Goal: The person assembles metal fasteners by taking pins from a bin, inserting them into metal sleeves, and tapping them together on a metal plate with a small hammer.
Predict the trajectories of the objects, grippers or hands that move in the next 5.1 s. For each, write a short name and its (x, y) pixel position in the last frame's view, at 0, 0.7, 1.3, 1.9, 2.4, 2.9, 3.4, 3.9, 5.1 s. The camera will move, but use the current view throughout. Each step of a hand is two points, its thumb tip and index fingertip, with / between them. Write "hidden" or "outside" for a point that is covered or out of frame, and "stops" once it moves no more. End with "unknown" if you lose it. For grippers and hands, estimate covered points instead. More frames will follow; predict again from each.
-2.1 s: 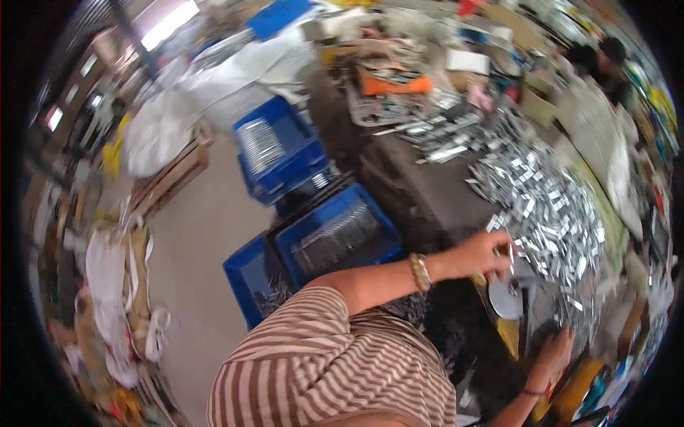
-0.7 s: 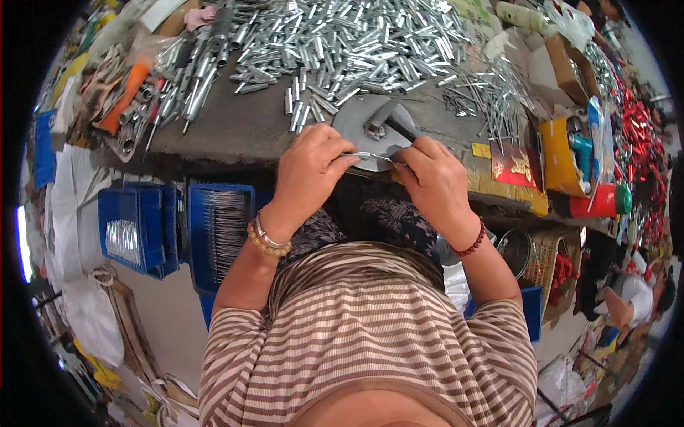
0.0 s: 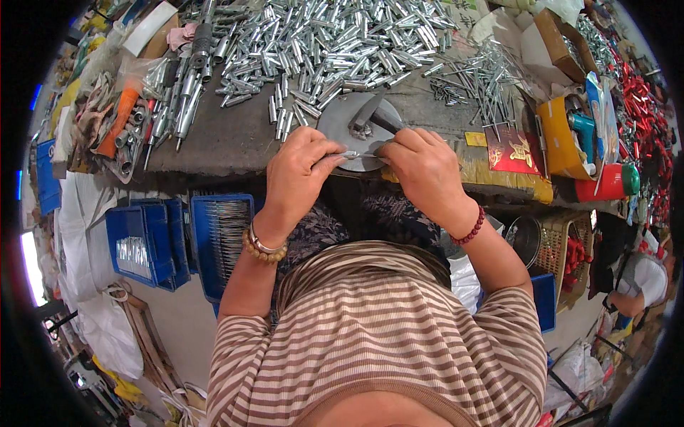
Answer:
silver metal sleeve: (344, 156) (349, 156) (366, 157) hidden hidden hidden hidden hidden (350, 159)
thin metal pin: (369, 156) (385, 155) (387, 160) hidden hidden hidden hidden hidden hidden
left hand: (337, 161)/(338, 149) (342, 160)/(344, 151) (364, 161)/(358, 158) (366, 155)/(357, 152) (363, 150)/(355, 150) (360, 146)/(355, 144) (360, 147)/(355, 147) (359, 148)/(354, 147) (341, 163)/(340, 155)
right hand: (393, 166)/(386, 155) (462, 115)/(467, 112) (460, 114)/(462, 101) (405, 121)/(405, 108) (393, 138)/(392, 127) (389, 138)/(388, 118) (389, 134)/(390, 114) (387, 136)/(386, 120) (372, 159)/(358, 133)

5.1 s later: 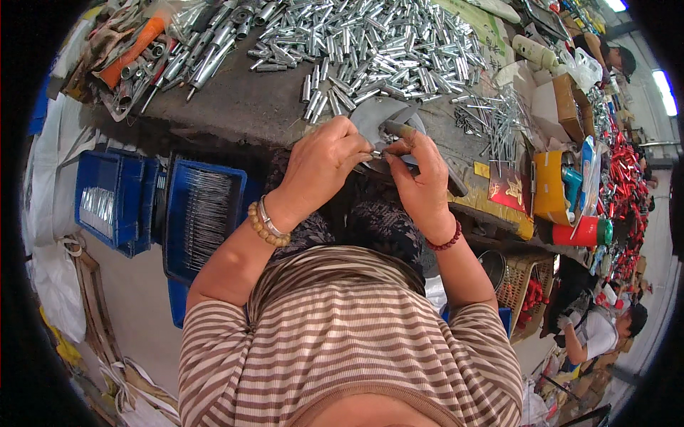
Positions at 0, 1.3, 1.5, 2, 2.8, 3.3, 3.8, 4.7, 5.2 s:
small hammer: (406, 124) (406, 124) (406, 124) (406, 124) (422, 138) (405, 164) (434, 157) (423, 143) (432, 140)
thin metal pin: hidden hidden hidden hidden (399, 159) (399, 161) (400, 162) (397, 158) (380, 184)
right hand: (393, 159)/(390, 131) (391, 154)/(386, 124) (389, 154)/(384, 124) (390, 154)/(384, 131) (430, 154)/(434, 134) (424, 184)/(412, 170) (433, 183)/(431, 170) (425, 164)/(424, 148) (384, 206)/(398, 196)

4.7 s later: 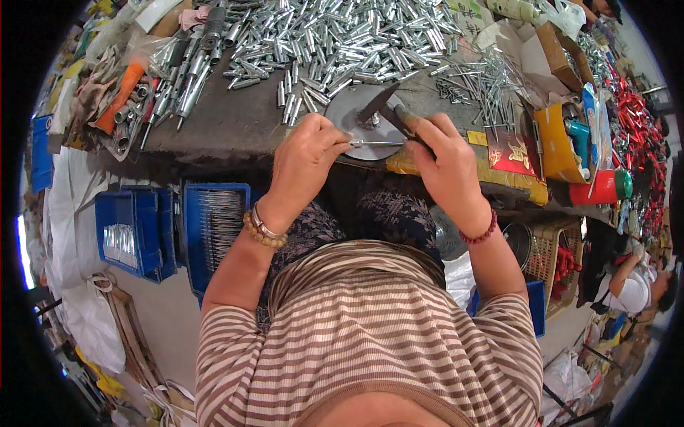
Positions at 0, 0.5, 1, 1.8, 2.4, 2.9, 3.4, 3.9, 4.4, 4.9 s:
silver metal sleeve: (355, 143) (352, 143) (326, 148) (218, 206) hidden hidden hidden hidden hidden hidden
thin metal pin: (384, 144) (371, 173) (347, 190) hidden hidden hidden hidden hidden hidden hidden
silver metal sleeve: hidden hidden hidden hidden hidden (286, 116) (302, 119) (346, 139) stops
thin metal pin: hidden hidden hidden hidden hidden hidden hidden (394, 137) (372, 142) (370, 143)
left hand: (342, 147)/(345, 136) (342, 157)/(339, 132) (329, 167)/(310, 142) (217, 206)/(209, 208) (284, 131)/(271, 119) (283, 124)/(276, 119) (303, 124)/(294, 120) (342, 142)/(338, 134) stops
right hand: (411, 144)/(407, 128) (380, 194)/(393, 182) (369, 197)/(369, 175) (408, 158)/(407, 140) (386, 171)/(384, 160) (478, 133)/(484, 124) (467, 88)/(460, 75) (395, 142)/(398, 137) (391, 149)/(392, 143) (387, 146)/(391, 141)

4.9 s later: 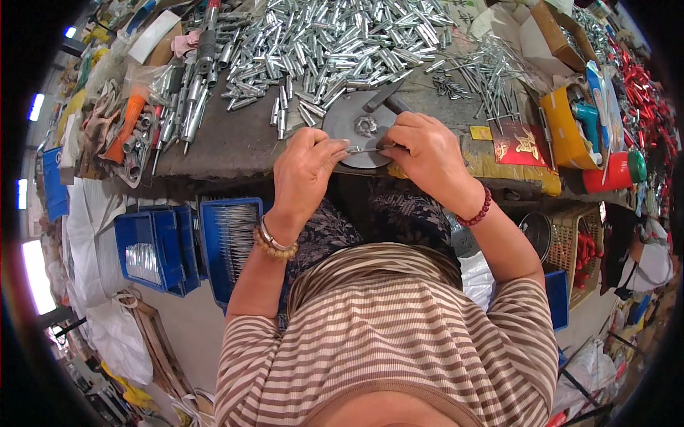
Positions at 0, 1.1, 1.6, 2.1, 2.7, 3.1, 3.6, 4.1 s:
small hammer: (400, 108) (400, 108) (400, 108) (400, 108) (410, 118) (395, 153) (406, 120) (406, 120)
thin metal pin: (372, 149) (385, 150) (384, 149) (386, 149) (388, 148) (383, 149) (377, 150) (368, 189)
left hand: (341, 154)/(344, 142) (339, 158)/(341, 145) (344, 160)/(345, 146) (344, 157)/(343, 148) (344, 156)/(345, 143) (342, 155)/(345, 141) (343, 157)/(345, 142) (346, 171)/(336, 144)
right hand: (390, 151)/(392, 145) (457, 104)/(466, 100) (409, 129)/(414, 120) (369, 149)/(368, 142) (428, 136)/(423, 114) (417, 172)/(403, 158) (402, 153)/(400, 142) (374, 211)/(375, 195)

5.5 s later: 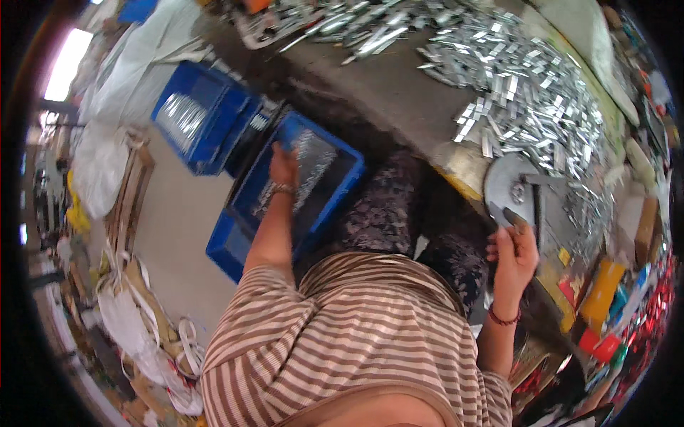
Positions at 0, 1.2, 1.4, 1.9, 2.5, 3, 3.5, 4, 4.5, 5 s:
silver metal sleeve: hidden (479, 187) (482, 188) (483, 187) (486, 192) (485, 193) (484, 193) (486, 194) (489, 194) (491, 195)
thin metal pin: hidden (570, 241) (571, 249) (503, 212) (506, 210) (502, 207) (505, 212) (505, 211) (509, 213) (511, 214)
left hand: (293, 153)/(278, 147) (470, 186)/(483, 169) (475, 189)/(484, 177) (477, 189)/(485, 181) (477, 188)/(484, 181) (478, 192)/(486, 185) (473, 189)/(484, 183) (476, 191)/(485, 185) (478, 191)/(485, 185) (482, 195)/(486, 188)
right hand: (498, 230)/(505, 212) (562, 258)/(576, 250) (564, 268)/(571, 263) (513, 234)/(519, 229) (517, 228)/(522, 227) (514, 221)/(518, 220) (558, 211)/(564, 210) (559, 206)/(565, 203) stops

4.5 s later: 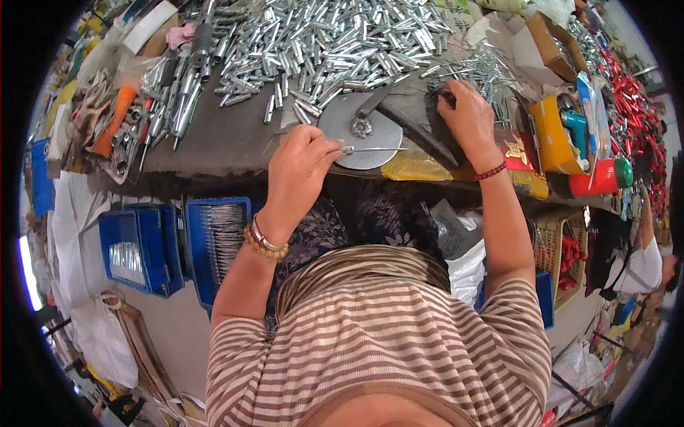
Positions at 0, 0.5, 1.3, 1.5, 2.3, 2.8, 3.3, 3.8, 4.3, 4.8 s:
small hammer: (410, 129) (410, 129) (410, 129) (410, 129) (401, 129) (393, 129) stops
silver metal sleeve: (346, 149) (348, 149) (349, 149) (347, 149) (347, 150) (346, 149) (345, 155) (331, 161) (223, 238) (219, 222)
thin metal pin: (379, 149) (381, 149) hidden hidden (382, 151) (379, 149) (367, 179) (347, 196) hidden hidden
left hand: (336, 155)/(336, 145) (341, 156)/(339, 148) (340, 156)/(337, 147) (338, 155)/(337, 144) (334, 156)/(336, 145) (336, 155)/(336, 148) (334, 161)/(337, 143) (339, 178)/(312, 148) (233, 229)/(223, 231) (223, 219)/(214, 226)
right hand: (439, 100)/(447, 92) (440, 101)/(449, 92) (367, 145)/(370, 136) (363, 147)/(364, 139) (418, 151)/(414, 128) (409, 154)/(399, 136) (381, 193)/(387, 182) (356, 215)/(356, 200) (395, 163)/(391, 150) (404, 164)/(400, 156)

